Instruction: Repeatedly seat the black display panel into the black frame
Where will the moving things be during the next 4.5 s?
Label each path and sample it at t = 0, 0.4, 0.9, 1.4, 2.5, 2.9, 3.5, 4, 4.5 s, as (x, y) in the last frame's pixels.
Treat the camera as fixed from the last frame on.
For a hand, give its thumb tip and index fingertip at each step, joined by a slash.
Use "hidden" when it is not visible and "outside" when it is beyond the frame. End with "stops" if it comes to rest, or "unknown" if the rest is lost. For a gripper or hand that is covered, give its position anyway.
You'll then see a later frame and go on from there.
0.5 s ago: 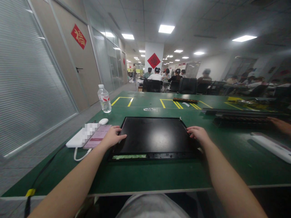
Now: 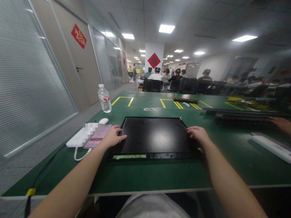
left hand: (126, 136)/(123, 133) (126, 136)/(123, 132) (131, 143)/(132, 132) (125, 152)/(133, 135) (123, 152)/(133, 137) (126, 136)/(129, 131) (119, 136)/(129, 130) (118, 136)/(126, 133) (119, 136)/(127, 133)

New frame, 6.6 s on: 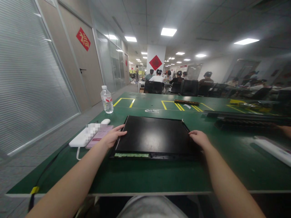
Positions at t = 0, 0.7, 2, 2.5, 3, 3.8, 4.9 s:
black display panel: (156, 134) (156, 132) (159, 127) (176, 125) (200, 122) (203, 124) (198, 125)
left hand: (128, 133)/(126, 125) (127, 131)/(126, 121) (123, 123)/(122, 116) (127, 129)/(127, 125) (126, 136)/(128, 130) (122, 137)/(128, 131) (121, 137)/(128, 131)
right hand: (191, 136)/(188, 135) (191, 136)/(188, 135) (196, 123)/(190, 122) (206, 124)/(205, 125) (218, 128)/(219, 126) (219, 129)/(222, 129) (209, 133)/(212, 131)

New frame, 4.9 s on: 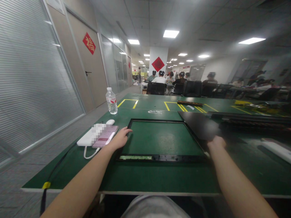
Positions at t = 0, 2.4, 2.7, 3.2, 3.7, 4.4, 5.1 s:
black display panel: (201, 126) (171, 126) (158, 126) (159, 130) (160, 131) (160, 133) (161, 137)
left hand: (125, 137)/(132, 131) (129, 126)/(132, 124) (125, 125)/(127, 122) (130, 128)/(130, 125) (132, 130)/(132, 127) (132, 132)/(132, 128) (133, 138)/(131, 137)
right hand: (214, 134)/(217, 132) (205, 127)/(205, 125) (193, 132)/(190, 130) (194, 133)/(196, 129) (196, 134)/(194, 131) (197, 134)/(195, 132) (196, 134)/(195, 134)

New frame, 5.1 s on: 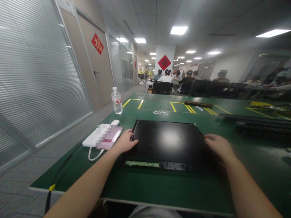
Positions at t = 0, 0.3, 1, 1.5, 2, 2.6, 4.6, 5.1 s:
left hand: (137, 140)/(136, 138) (135, 137)/(135, 140) (130, 138)/(134, 140) (131, 138)/(134, 142) (131, 137)/(135, 140) (131, 131)/(128, 128) (140, 139)/(135, 133) (141, 139)/(135, 134)

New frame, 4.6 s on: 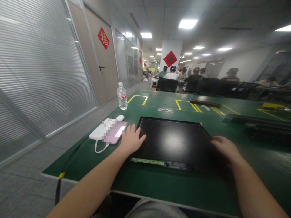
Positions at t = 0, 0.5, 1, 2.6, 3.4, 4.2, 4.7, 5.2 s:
black display panel: (172, 139) (172, 139) (172, 139) (172, 137) (173, 136) (174, 135) (173, 132) (179, 125)
left hand: (144, 135)/(140, 129) (145, 136)/(139, 130) (145, 138)/(142, 131) (138, 133)/(143, 123) (142, 129)/(140, 124) (145, 130)/(144, 122) (145, 127)/(145, 117) (140, 122)/(139, 111)

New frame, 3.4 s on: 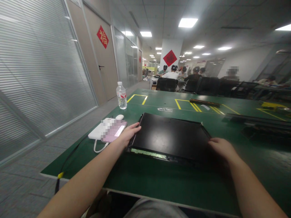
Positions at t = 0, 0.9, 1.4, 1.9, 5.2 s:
black display panel: (173, 135) (173, 134) (172, 131) (179, 124) (217, 129)
left hand: (142, 128)/(139, 123) (144, 129)/(143, 121) (145, 127)/(144, 116) (139, 121)/(138, 111) unknown
right hand: (209, 143)/(207, 142) (210, 142)/(208, 142) (210, 139)/(209, 136) (225, 131)/(216, 127) (229, 142)/(236, 142)

